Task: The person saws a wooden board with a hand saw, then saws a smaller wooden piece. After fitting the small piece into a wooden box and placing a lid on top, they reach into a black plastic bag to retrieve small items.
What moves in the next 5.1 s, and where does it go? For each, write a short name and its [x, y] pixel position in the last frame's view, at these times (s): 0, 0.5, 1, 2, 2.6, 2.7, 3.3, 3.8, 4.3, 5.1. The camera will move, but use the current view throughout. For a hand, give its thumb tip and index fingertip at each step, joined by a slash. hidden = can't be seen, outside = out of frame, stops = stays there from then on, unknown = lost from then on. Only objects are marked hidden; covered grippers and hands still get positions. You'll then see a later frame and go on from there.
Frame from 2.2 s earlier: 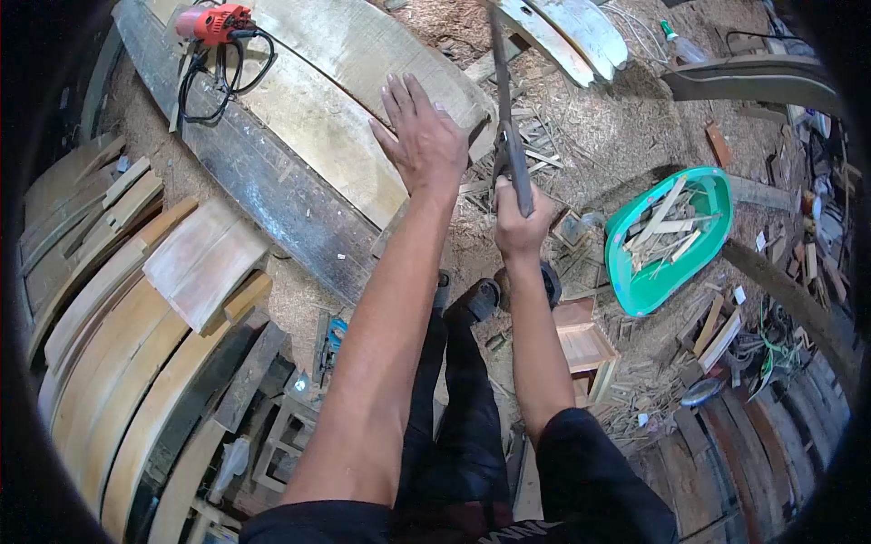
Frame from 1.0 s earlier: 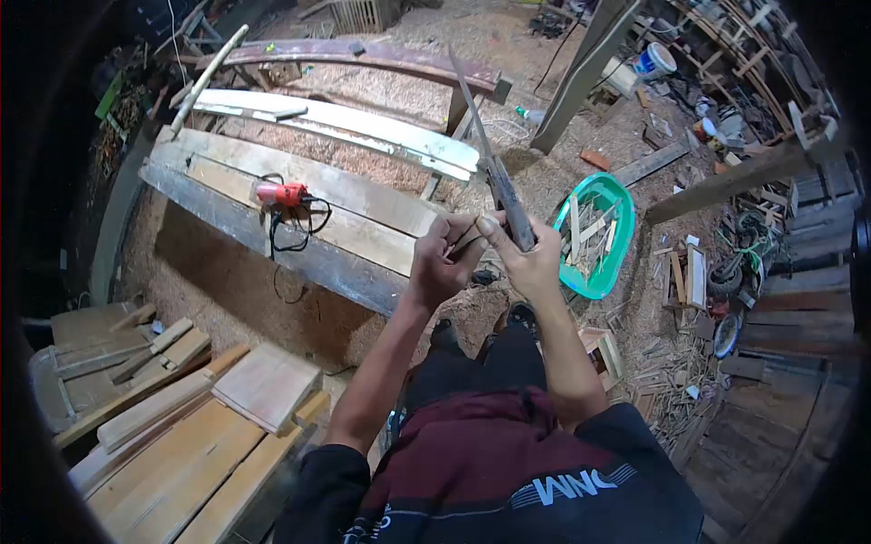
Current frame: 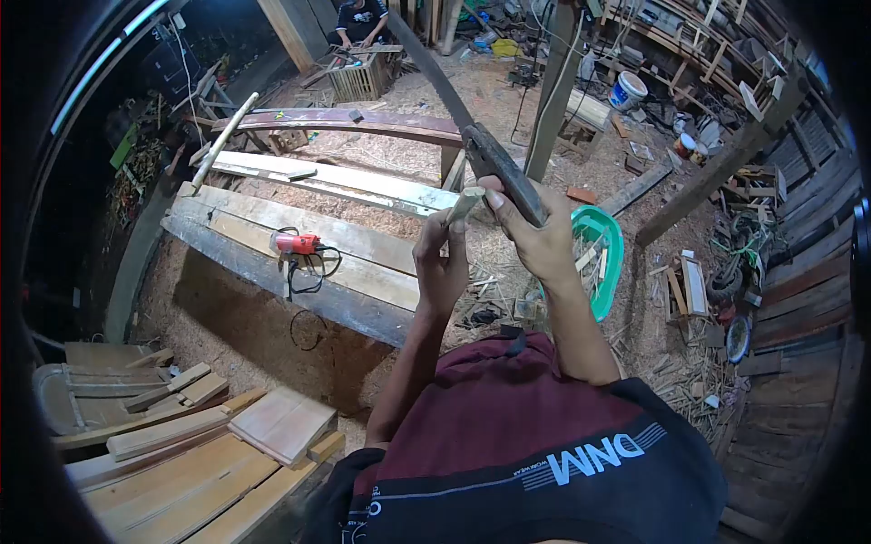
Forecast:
hand saw: [467, 126] [453, 130] [438, 141] [410, 156] [409, 163] [407, 163] [411, 158] [405, 153] [421, 153] [453, 270]
thin wooden strip: [460, 209] [437, 228] [417, 233] [393, 247] [387, 250] [393, 249] [399, 251] [377, 255] [385, 224] [430, 262]
left hand: [457, 223]/[460, 219] [431, 246]/[436, 228] [411, 253]/[402, 230] [393, 263]/[383, 242] [383, 265]/[400, 257] [390, 267]/[405, 257] [403, 267]/[404, 247] [395, 261]/[379, 231] [386, 238]/[376, 213] [432, 269]/[428, 254]
right hand: [491, 197]/[486, 186] [464, 206]/[462, 191] [445, 208]/[446, 196] [414, 219]/[418, 212] [409, 225]/[413, 220] [410, 226]/[414, 220] [418, 229]/[421, 218] [422, 225]/[419, 211] [432, 212]/[430, 214] [462, 289]/[465, 298]

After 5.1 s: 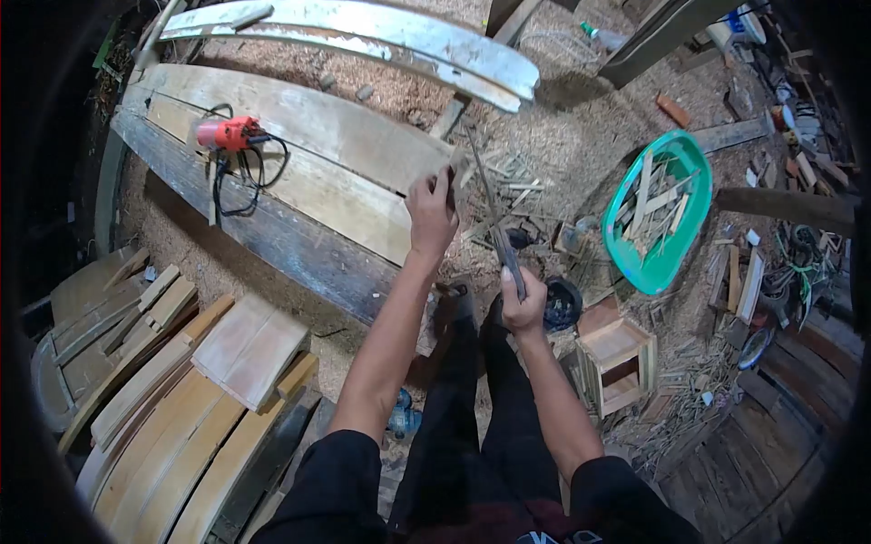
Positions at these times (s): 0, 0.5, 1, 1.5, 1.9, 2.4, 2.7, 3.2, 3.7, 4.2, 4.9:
hand saw: [494, 220] [486, 215] [483, 204] [480, 198] [486, 218] [471, 165] [478, 186] [477, 183] [489, 209] [476, 185] [470, 167]
left hand: [450, 197]/[447, 168] [431, 151]/[401, 138] stops
right hand: [505, 272]/[507, 285] [497, 257]/[501, 274] [496, 256]/[495, 271] [491, 248]/[495, 263] [499, 267]/[498, 283] [486, 209]/[486, 227] [492, 231]/[492, 248] [490, 229]/[491, 244] [504, 261]/[503, 275] [489, 223]/[490, 241] [487, 215]/[486, 231]

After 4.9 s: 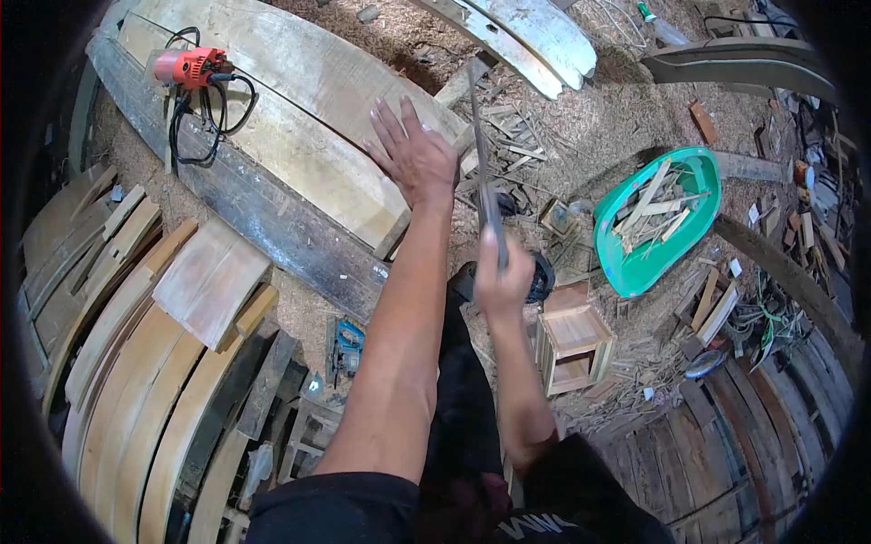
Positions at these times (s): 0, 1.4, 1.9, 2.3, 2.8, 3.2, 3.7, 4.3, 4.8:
hand saw: [482, 166] [486, 195] [489, 188] [482, 162] [486, 215] [490, 232] [482, 156] [491, 218] [484, 166]
right hand: [489, 236]/[482, 249] [492, 261]/[488, 276] [498, 256]/[494, 278] [488, 228]/[487, 244] [491, 288]/[485, 301] [493, 300]/[488, 311] [491, 229]/[488, 250] [501, 285]/[494, 300] [493, 224]/[490, 244]

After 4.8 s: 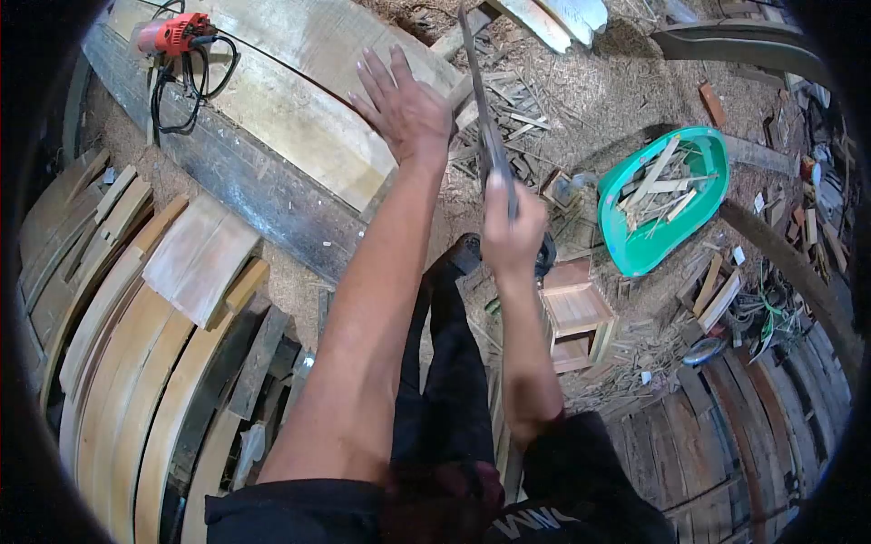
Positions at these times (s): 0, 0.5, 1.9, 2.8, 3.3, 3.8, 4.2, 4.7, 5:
hand saw: [483, 116] [490, 197] [484, 127] [485, 142] [488, 163] [460, 196] [504, 126] [483, 112] [506, 206]
right hand: [492, 180]/[489, 204] [498, 260]/[489, 282] [493, 209]/[490, 238] [485, 205]/[483, 223] [488, 227]/[485, 249] [465, 257]/[469, 278] [513, 199]/[501, 227] [492, 174]/[490, 207] [514, 292]/[505, 311]

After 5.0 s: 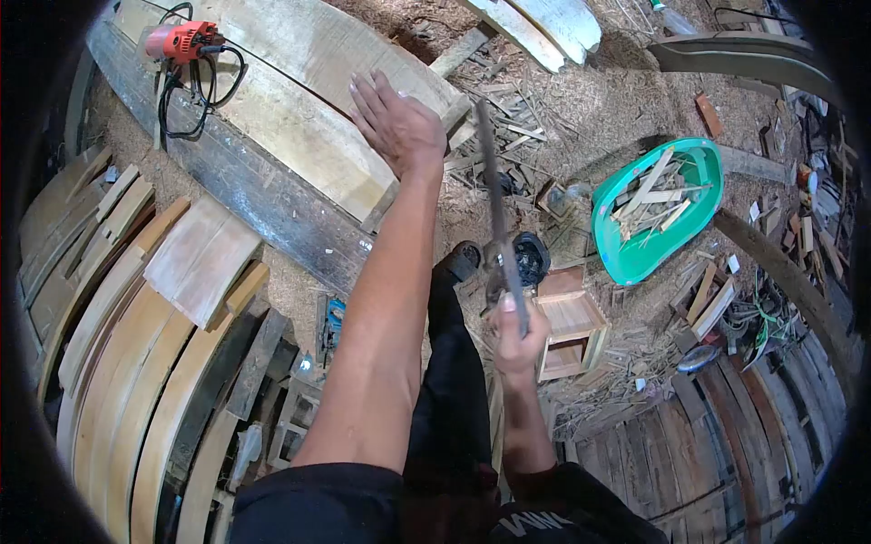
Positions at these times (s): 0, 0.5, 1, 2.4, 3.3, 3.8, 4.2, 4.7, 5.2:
hand saw: [498, 220] [476, 197] [545, 218] hidden hidden hidden hidden hidden hidden
left hand: [407, 96]/[372, 73] [405, 95]/[373, 70] [447, 141]/[445, 118] unknown
right hand: [504, 300]/[496, 318] [466, 269]/[463, 282] [493, 287]/[496, 303] unknown

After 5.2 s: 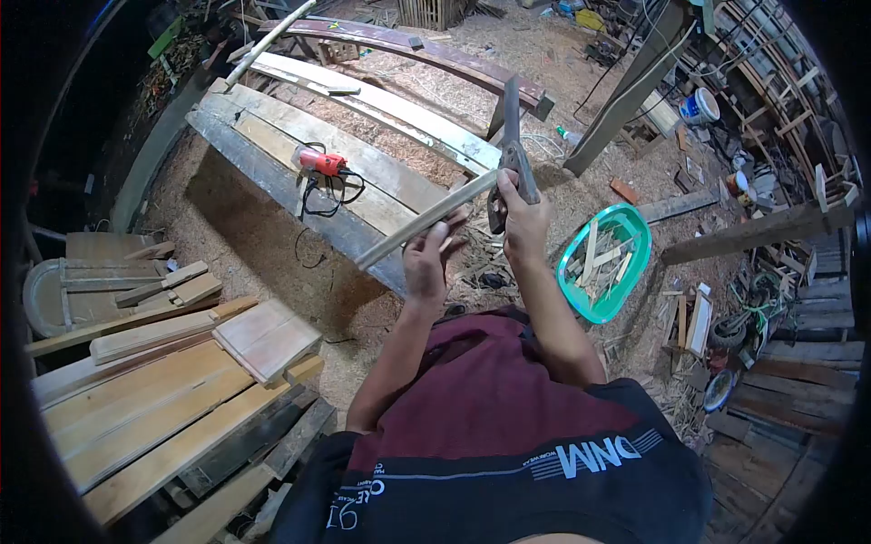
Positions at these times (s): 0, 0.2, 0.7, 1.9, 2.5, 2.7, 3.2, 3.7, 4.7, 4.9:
hand saw: [512, 143] [488, 153] [488, 182] [472, 225] [473, 225] [470, 218] stops
thin wooden strip: [427, 219] [454, 219] [456, 204] [461, 211] stops
left hand: [440, 222]/[450, 211] [445, 248]/[448, 244] [455, 220]/[454, 197] [458, 220]/[457, 200] [449, 209]/[436, 197] [444, 209]/[427, 200] stops
right hand: [502, 177]/[501, 175] [484, 188]/[485, 186] [485, 210]/[488, 218] [482, 246]/[483, 254] [485, 248]/[486, 257] [481, 241]/[484, 249] stops

